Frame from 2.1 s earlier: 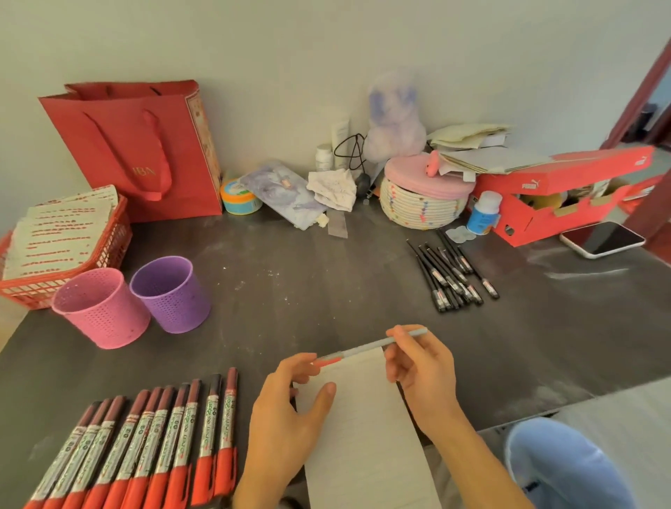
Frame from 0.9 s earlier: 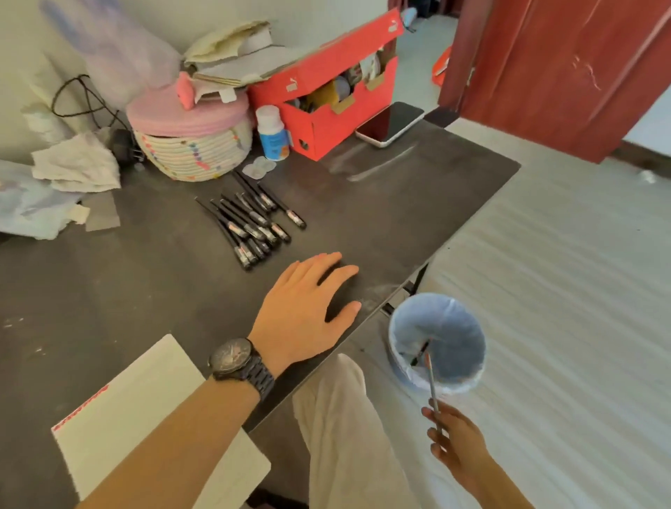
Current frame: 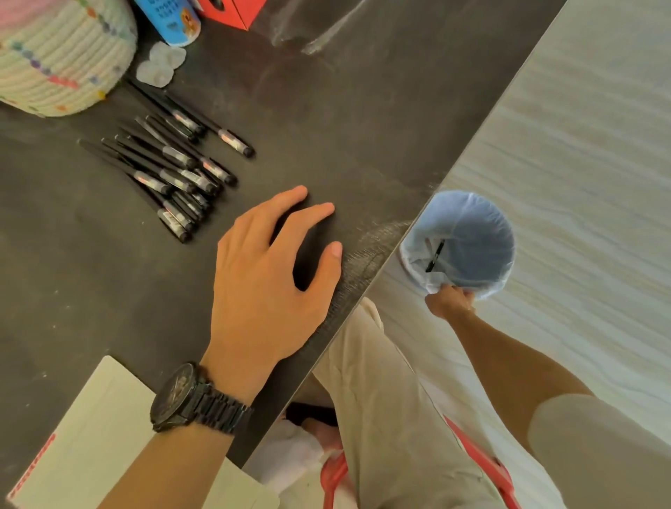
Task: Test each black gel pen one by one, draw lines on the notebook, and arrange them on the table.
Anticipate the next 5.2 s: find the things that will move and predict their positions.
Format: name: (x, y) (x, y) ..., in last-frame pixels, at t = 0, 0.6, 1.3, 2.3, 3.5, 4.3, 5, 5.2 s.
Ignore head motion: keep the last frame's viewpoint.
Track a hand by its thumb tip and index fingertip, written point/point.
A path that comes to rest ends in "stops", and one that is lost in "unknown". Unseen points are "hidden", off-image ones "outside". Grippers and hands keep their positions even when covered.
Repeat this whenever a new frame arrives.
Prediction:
black gel pen: hidden hidden hidden (27, 339) outside (20, 374) (41, 364) (41, 366)
left hand: (332, 241)/(324, 203) (321, 253)/(321, 216) (86, 492)/(12, 473) outside outside outside (103, 499)/(86, 496) (101, 499)/(81, 502)
right hand: (433, 299)/(448, 286) (454, 278)/(440, 269) (145, 217)/(130, 212) (65, 356)/(59, 386) outside outside/(32, 410) (6, 397)/(43, 404) (7, 398)/(43, 405)

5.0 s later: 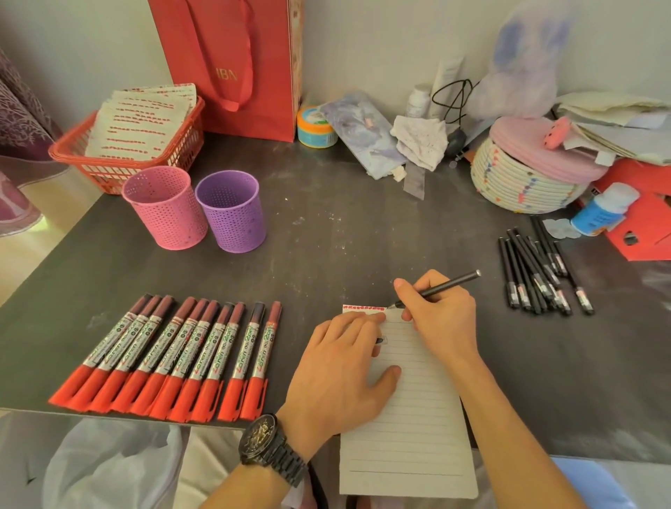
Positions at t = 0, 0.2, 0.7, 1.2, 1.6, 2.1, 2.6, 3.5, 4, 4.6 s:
black gel pen: (436, 289) (435, 289) (437, 289) (439, 288) (451, 285) (464, 295) (456, 332) (414, 332) (413, 334) (482, 319)
left hand: (400, 368)/(380, 354) (399, 367)/(380, 355) (401, 366)/(379, 354) (400, 365)/(379, 352) (385, 348)/(377, 350) (369, 327)/(377, 307) (376, 340)/(380, 325) (380, 342)/(381, 325) (380, 346)/(382, 326) (382, 350)/(378, 331)
right hand: (399, 280)/(408, 299) (399, 280)/(406, 299) (401, 281)/(408, 300) (403, 281)/(408, 299) (413, 267)/(419, 292) (451, 284)/(443, 290) (446, 319)/(441, 330) (431, 320)/(422, 325) (422, 323)/(416, 327) (519, 322)/(507, 320)

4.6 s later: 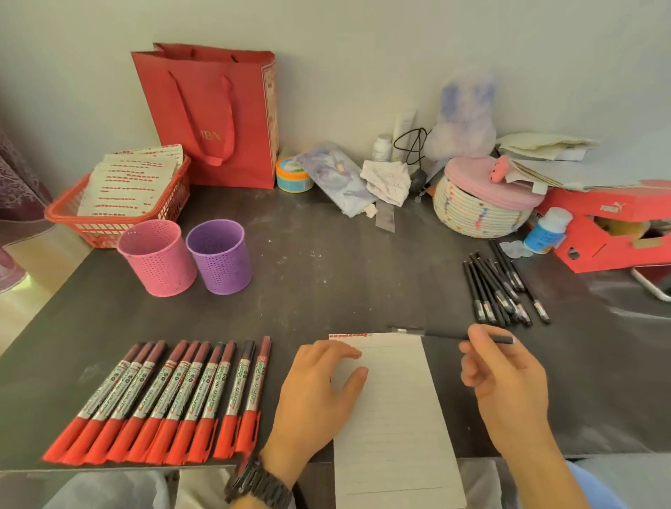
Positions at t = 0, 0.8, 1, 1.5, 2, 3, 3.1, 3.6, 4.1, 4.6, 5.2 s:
black gel pen: (451, 335) (507, 382) (508, 385) (515, 383) (510, 385) stops
black gel pen: hidden hidden hidden hidden hidden hidden hidden (447, 370) (442, 409) (468, 327) (427, 310)
left hand: (365, 372)/(361, 355) (370, 384)/(370, 357) (369, 383)/(368, 358) (368, 381)/(368, 356) (368, 381)/(368, 356) (375, 385)/(372, 360) (375, 385)/(372, 358) (371, 374)/(374, 360) (408, 418)/(384, 435) (376, 348)/(352, 332) (372, 345)/(349, 338)
right hand: (477, 333)/(469, 333) (486, 361)/(499, 350) (501, 382)/(506, 372) (514, 378)/(514, 383) (497, 379)/(507, 377) (463, 295)/(484, 301) (464, 297)/(482, 303) (437, 378)/(427, 385) (419, 402)/(396, 411) (441, 310)/(435, 318) (395, 291)/(402, 313)

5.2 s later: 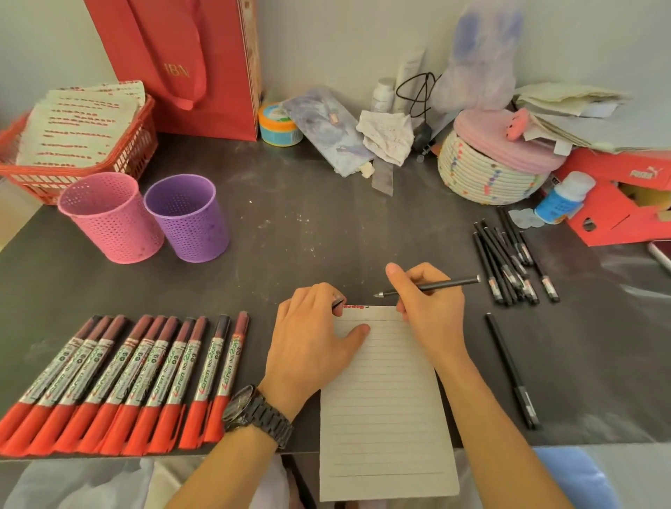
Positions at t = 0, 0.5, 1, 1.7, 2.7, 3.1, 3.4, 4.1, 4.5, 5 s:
black gel pen: (428, 287) (420, 287) (417, 288) (420, 288) (448, 274) (443, 308) (429, 317) (406, 320) (398, 323) (391, 326)
left hand: (363, 323)/(337, 315) (366, 325)/(345, 318) (365, 325)/(345, 318) (367, 323)/(349, 314) (334, 292)/(348, 304) (350, 312)/(357, 288) (349, 317)/(358, 298) (356, 324)/(364, 306) (358, 327)/(366, 308) (359, 336)/(365, 317)
right hand: (392, 264)/(399, 290) (389, 280)/(396, 298) (388, 281)/(394, 297) (391, 283)/(397, 298) (431, 263)/(423, 256) (440, 307)/(430, 305) (430, 314)/(431, 316) (415, 315)/(414, 316) (403, 319)/(401, 316) (388, 321)/(390, 320)

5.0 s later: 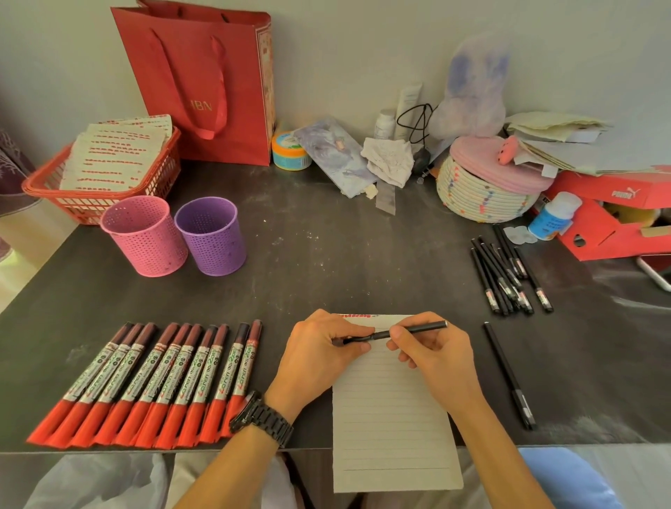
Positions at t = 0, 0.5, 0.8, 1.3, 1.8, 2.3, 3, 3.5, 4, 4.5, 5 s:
black gel pen: (395, 333) (457, 316) (566, 332) (527, 366) (521, 373) (515, 372) (523, 383) stops
left hand: (366, 342)/(371, 325) (365, 338)/(365, 310) (364, 335)/(362, 315) stops
right hand: (393, 328)/(394, 326) (439, 321)/(437, 318) (549, 338)/(548, 345) (521, 368)/(530, 355) (517, 371)/(521, 360) (503, 358)/(512, 356) (505, 371)/(525, 368) (506, 412)/(528, 388) (507, 299)/(521, 293) (507, 277)/(521, 276) (480, 314)/(478, 300)

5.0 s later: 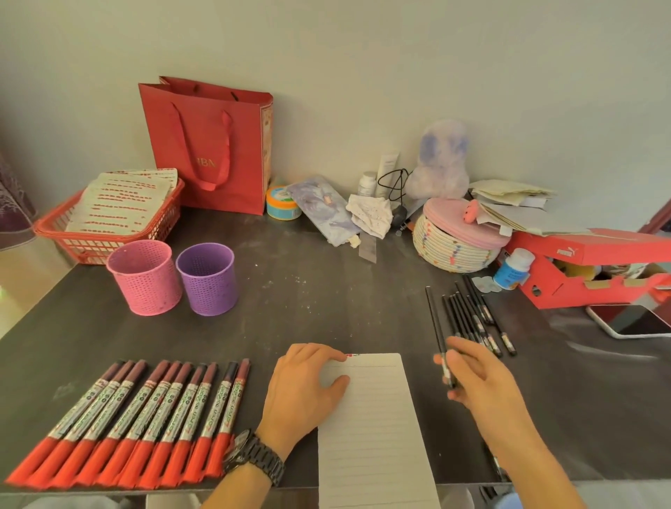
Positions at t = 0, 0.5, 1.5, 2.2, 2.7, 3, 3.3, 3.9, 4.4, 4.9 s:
black gel pen: (438, 336) (425, 419) (468, 391) (402, 331) (400, 333) (399, 333) (400, 333) (400, 333) (410, 329) (428, 365)
left hand: (347, 374)/(345, 355) (359, 389)/(368, 382) (369, 409)/(339, 404) (358, 395)/(336, 369) (357, 391)/(336, 366) (357, 392)/(337, 364) (355, 392)/(335, 377) (356, 392)/(335, 379) (354, 389)/(334, 381) (331, 371)/(338, 358)
right hand: (450, 354)/(447, 341) (407, 433)/(399, 422) (455, 380)/(442, 386) (373, 319)/(381, 342) (374, 329)/(379, 345) (373, 329)/(378, 345) (374, 331)/(378, 345) (375, 331)/(379, 345) (379, 318)/(385, 338) (412, 353)/(408, 358)

